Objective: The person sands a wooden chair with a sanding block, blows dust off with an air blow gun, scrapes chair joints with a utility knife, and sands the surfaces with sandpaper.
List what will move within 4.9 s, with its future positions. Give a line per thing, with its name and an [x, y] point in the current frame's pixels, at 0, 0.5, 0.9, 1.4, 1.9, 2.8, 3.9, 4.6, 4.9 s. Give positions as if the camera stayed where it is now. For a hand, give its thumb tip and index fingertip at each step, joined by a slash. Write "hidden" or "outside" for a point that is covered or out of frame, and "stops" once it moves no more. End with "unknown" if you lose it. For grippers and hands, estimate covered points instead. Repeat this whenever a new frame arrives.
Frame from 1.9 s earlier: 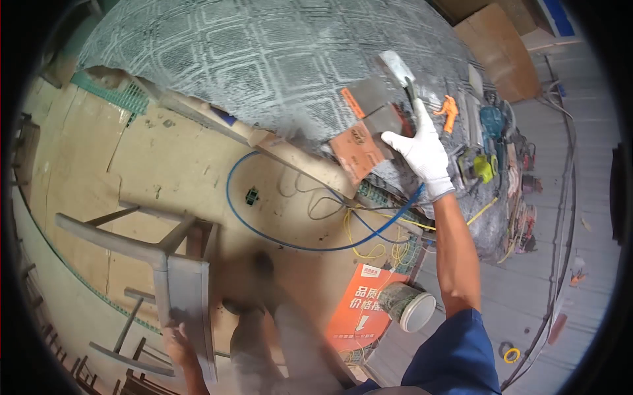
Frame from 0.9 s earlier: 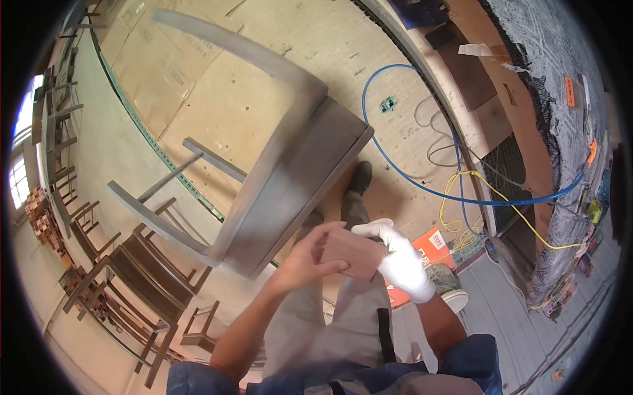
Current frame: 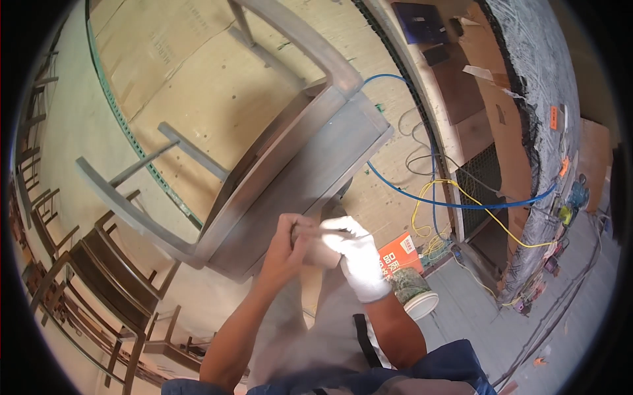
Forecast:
gray wooden chair: [287, 178] [287, 178] [296, 165] [299, 163] [292, 164] [290, 167] [309, 161] [316, 163] [315, 163]
brown sandpaper-wrapped sanding block: [318, 242] [310, 223] [335, 143] [341, 131] [333, 136] [335, 130] [372, 105] [385, 120] [385, 115]
left hand: [304, 232]/[303, 225] [306, 202]/[305, 196] [275, 142]/[272, 138] [276, 148]/[274, 150] [267, 149]/[266, 149] [264, 145]/[262, 149] [271, 144]/[270, 151] [270, 149]/[269, 152] [268, 150]/[268, 153]
right hand: [333, 230]/[329, 221] [313, 240]/[318, 180] [335, 164]/[345, 123] [337, 152]/[357, 111] [332, 156]/[348, 112] [332, 146]/[355, 103] [365, 119]/[368, 88] [382, 126]/[380, 99] [384, 125]/[379, 100]

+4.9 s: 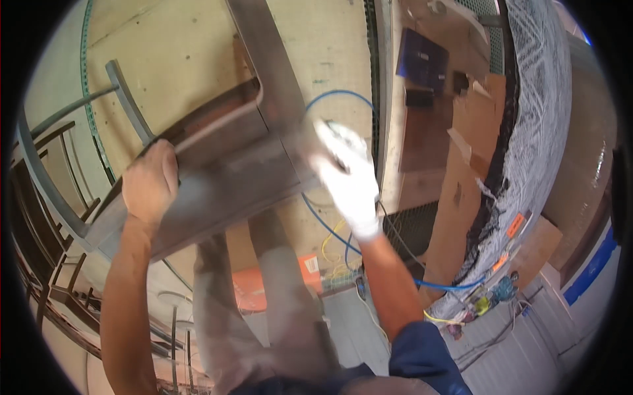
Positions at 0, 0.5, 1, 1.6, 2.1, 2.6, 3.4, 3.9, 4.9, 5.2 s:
gray wooden chair: [223, 173] [212, 177] [196, 180] [168, 191] [180, 174] [178, 177] [179, 188] [212, 161] [153, 180] [174, 175]
brown sandpaper-wrapped sanding block: [321, 150] [321, 182] [283, 152] [179, 208] [164, 255] [258, 180] [213, 204] [143, 246] [124, 246] [115, 253]
left hand: [166, 148]/[168, 151] [165, 142]/[161, 149] [165, 135]/[167, 133] [89, 211]/[85, 195] [110, 207]/[90, 190] [109, 216]/[84, 209] [108, 224]/[83, 219] [107, 222]/[83, 217] [105, 233]/[124, 218] [107, 239]/[123, 226]
right hand: [313, 163]/[320, 131] [306, 189]/[314, 158] [272, 163]/[307, 128] [190, 207]/[187, 185] [168, 265]/[162, 250] [286, 186]/[254, 170] [242, 210]/[217, 205] [158, 242]/[143, 243] [146, 251]/[124, 245] [130, 260]/[117, 254]

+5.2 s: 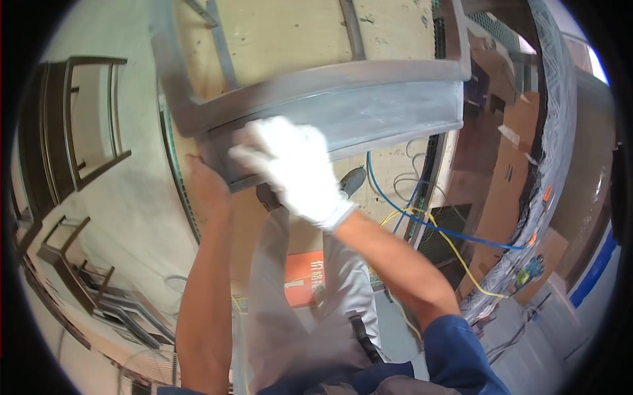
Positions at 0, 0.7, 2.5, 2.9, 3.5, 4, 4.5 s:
gray wooden chair: [316, 104] [315, 97] [301, 68] [360, 79] [369, 104] [355, 97] [340, 108]
brown sandpaper-wrapped sanding block: [249, 143] [328, 76] [535, 232] [535, 232] hidden hidden hidden
gray sanding pad with yellow edge: hidden hidden hidden hidden [446, 63] [437, 51] [428, 42]
left hand: [187, 156]/[203, 154] [164, 158]/[173, 173] [242, 156]/[237, 142] [300, 129]/[306, 85] [355, 77]/[348, 53] [337, 74]/[329, 42] [343, 75]/[337, 47]
right hand: [263, 163]/[245, 150] [310, 85]/[315, 76] [534, 219]/[532, 219] [552, 236]/[556, 226] [432, 51]/[465, 77] [424, 56]/[450, 65] [413, 54]/[430, 38]

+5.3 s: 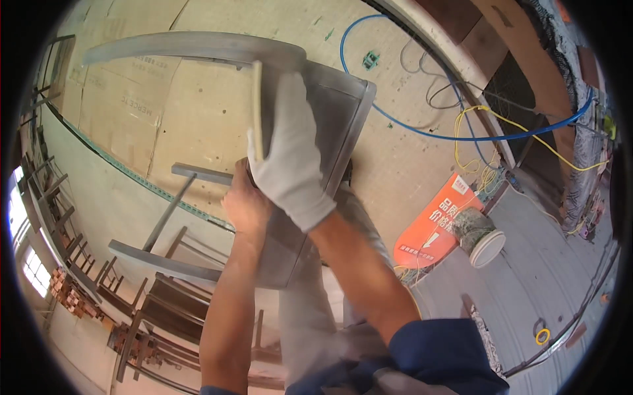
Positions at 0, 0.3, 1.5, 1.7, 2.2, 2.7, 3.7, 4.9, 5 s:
gray wooden chair: [312, 163] [293, 177] [262, 153] [264, 157] [262, 146] [287, 162] [252, 175] [253, 162] [220, 202]
gray sanding pad with yellow edge: [265, 109] [325, 80] [273, 191] [257, 235] [254, 199] [280, 104] [243, 249] [241, 240] [243, 227]
left hand: [265, 175]/[249, 161] [237, 255]/[236, 241] [230, 125]/[230, 137] [230, 118]/[234, 121] [211, 126]/[214, 122] [232, 138]/[247, 149] [220, 266]/[218, 254] [178, 242]/[182, 243] [181, 242]/[182, 244]
right hand: [251, 150]/[289, 88] [308, 101]/[320, 69] [268, 197]/[276, 192] [255, 233]/[264, 225] [244, 190]/[253, 180] [279, 105]/[291, 94] [243, 256]/[246, 250] [233, 246]/[246, 233] [236, 237]/[250, 224]

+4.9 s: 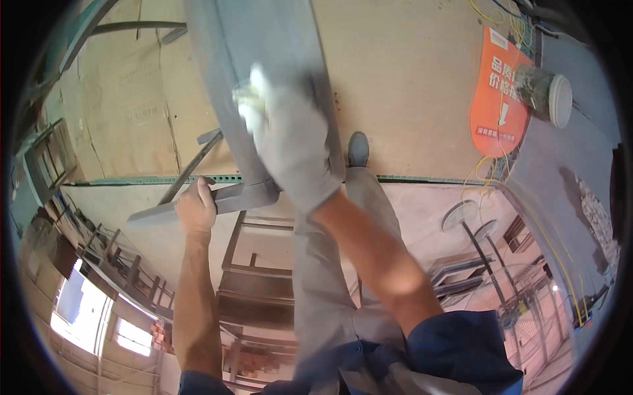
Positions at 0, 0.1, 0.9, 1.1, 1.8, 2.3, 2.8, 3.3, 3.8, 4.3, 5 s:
gray wooden chair: [252, 49] [236, 112] [298, 78] [289, 86] [283, 133] [263, 43] [280, 13] [318, 64] [307, 56] [302, 94] [291, 65]
gray sanding pad with yellow edge: [247, 96] [227, 49] [212, 151] [213, 166] [214, 107] [219, 141] [188, 90] [175, 33] outside outside outside
left hand: [199, 180]/[210, 186] [203, 178]/[210, 186] [213, 175]/[216, 183] [209, 179]/[212, 189] [217, 169]/[219, 177] [225, 174]/[225, 183] [233, 184]/[230, 188] [237, 196]/[230, 197] [228, 198]/[225, 200] [219, 188]/[219, 193] [218, 192]/[218, 195]
right hand: [240, 111]/[250, 81] [227, 73]/[236, 39] [210, 148]/[201, 131] [208, 163]/[208, 151] [204, 115]/[195, 83] [213, 122]/[194, 88] [188, 83]/[165, 60] [186, 44]/[149, 44] outside [174, 86]/[158, 66] outside

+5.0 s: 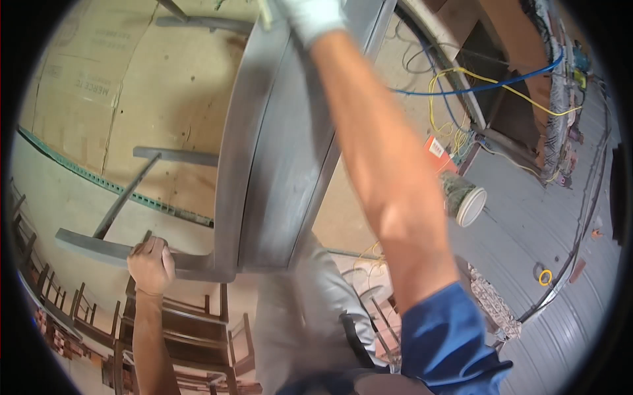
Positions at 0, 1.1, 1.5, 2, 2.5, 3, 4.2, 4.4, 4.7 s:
gray wooden chair: [267, 138] [255, 169] [252, 200] [250, 197] [239, 184] [242, 200] [249, 187] [239, 186] [241, 196]
gray sanding pad with yellow edge: [269, 12] [231, 270] [236, 278] [226, 268] [297, 281] [250, 273] [250, 270] [266, 270] [278, 252]
left hand: [163, 244]/[161, 246] [162, 224]/[159, 232] [166, 215]/[160, 214] [157, 215]/[149, 214] [150, 212]/[142, 214] [160, 216]/[149, 210] stops
right hand: outside [234, 290]/[220, 269] [251, 281]/[228, 267] [240, 274]/[230, 255] [300, 284]/[289, 268] [268, 274]/[244, 256] [267, 276]/[251, 262] [271, 275]/[269, 262] [275, 256]/[291, 248]

